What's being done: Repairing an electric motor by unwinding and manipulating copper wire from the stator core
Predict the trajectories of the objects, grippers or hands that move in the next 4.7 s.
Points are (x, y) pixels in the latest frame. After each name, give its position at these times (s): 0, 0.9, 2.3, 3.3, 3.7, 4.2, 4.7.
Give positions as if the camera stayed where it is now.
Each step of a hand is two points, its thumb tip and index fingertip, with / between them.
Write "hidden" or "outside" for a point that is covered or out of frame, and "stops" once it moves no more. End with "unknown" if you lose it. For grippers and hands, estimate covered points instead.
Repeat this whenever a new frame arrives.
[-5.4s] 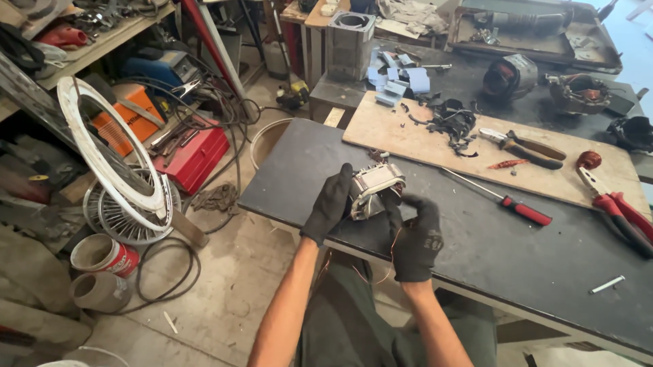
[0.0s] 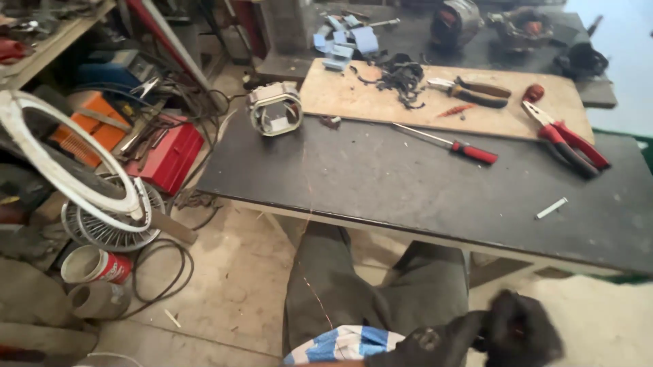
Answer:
wound copper wire bundle: (518, 324) (393, 273) (378, 286) (376, 288) (377, 275) (372, 265) (377, 266)
left hand: (478, 338)/(494, 328) (334, 273)/(349, 257) (355, 291)/(357, 289) (355, 293)/(364, 278) (346, 290)/(359, 285) (364, 298)/(368, 291) (359, 292)/(366, 282)
right hand: (506, 300)/(490, 315) (385, 283)/(387, 258) (388, 300)/(383, 279) (376, 300)/(351, 273) (388, 286)/(382, 272) (384, 277)/(386, 263) (395, 285)/(393, 262)

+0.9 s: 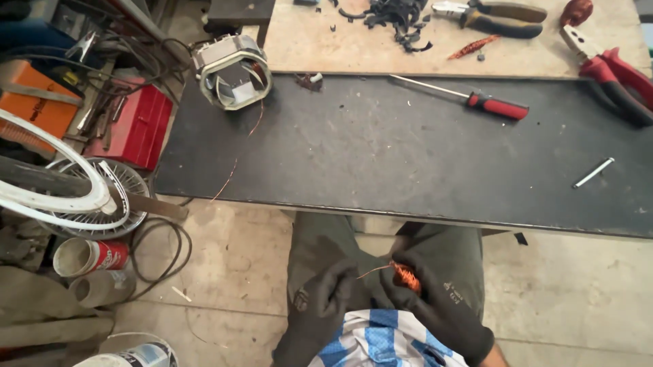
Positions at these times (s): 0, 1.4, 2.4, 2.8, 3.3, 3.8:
wound copper wire bundle: (406, 276) (389, 288) (389, 295) (388, 281) (381, 272) (387, 269)
left hand: (339, 287)/(354, 264) (364, 300)/(367, 297) (364, 294)/(371, 275) (355, 305)/(369, 299) (377, 312)/(380, 302) (370, 305)/(376, 292)
right hand: (399, 291)/(398, 257) (401, 297)/(394, 276) (392, 323)/(359, 294) (403, 293)/(394, 277) (397, 284)/(398, 270) (410, 289)/(405, 263)

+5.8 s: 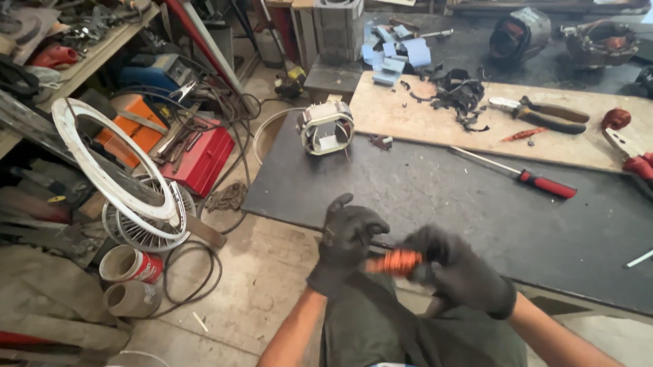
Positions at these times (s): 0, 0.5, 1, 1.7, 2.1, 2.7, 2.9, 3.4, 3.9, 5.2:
motor stator core: (326, 127) (326, 127) (326, 127) (326, 127) (326, 127) (326, 127) (334, 122) (331, 124) (351, 164) (370, 192)
wound copper wire bundle: (395, 263) (375, 193) (363, 164) (354, 165) (348, 166) hidden hidden hidden hidden (419, 275)
left hand: (368, 225)/(384, 228) (368, 188)/(362, 184) (357, 166)/(363, 155) (331, 164)/(329, 149) (336, 158)/(337, 161) (338, 114)/(318, 104) (359, 105)/(331, 92) (367, 110)/(333, 111) (382, 135)/(348, 144) (391, 180)/(372, 160)
right hand: (409, 266)/(403, 244) (381, 204)/(385, 191) (370, 170)/(370, 163) (369, 167)/(365, 161) (354, 164)/(350, 151) (342, 173)/(335, 163) (337, 164)/(350, 170) (337, 180)/(353, 184) (384, 212)/(381, 189) (404, 265)/(408, 246)

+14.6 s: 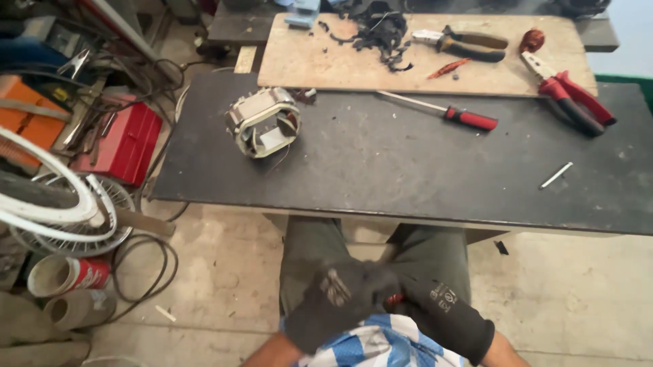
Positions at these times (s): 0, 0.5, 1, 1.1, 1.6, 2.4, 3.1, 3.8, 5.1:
wound copper wire bundle: (393, 299) (400, 273) (390, 304) (398, 295) (397, 253) (384, 288) (362, 239) (347, 197) hidden
left hand: (379, 293)/(391, 280) (379, 285)/(380, 269) (381, 292)/(383, 278) (375, 280)/(387, 271) (381, 287)/(370, 302) (360, 262)/(369, 258) (339, 213)/(349, 212) (313, 192)/(326, 195) (302, 101)/(269, 96)
right hand: (400, 304)/(397, 298) (402, 286)/(403, 264) (401, 314)/(390, 284) (403, 305)/(397, 276) (404, 268)/(413, 246) (400, 291)/(396, 281) (375, 246)/(379, 233) (348, 198)/(356, 196) (328, 194)/(327, 204)

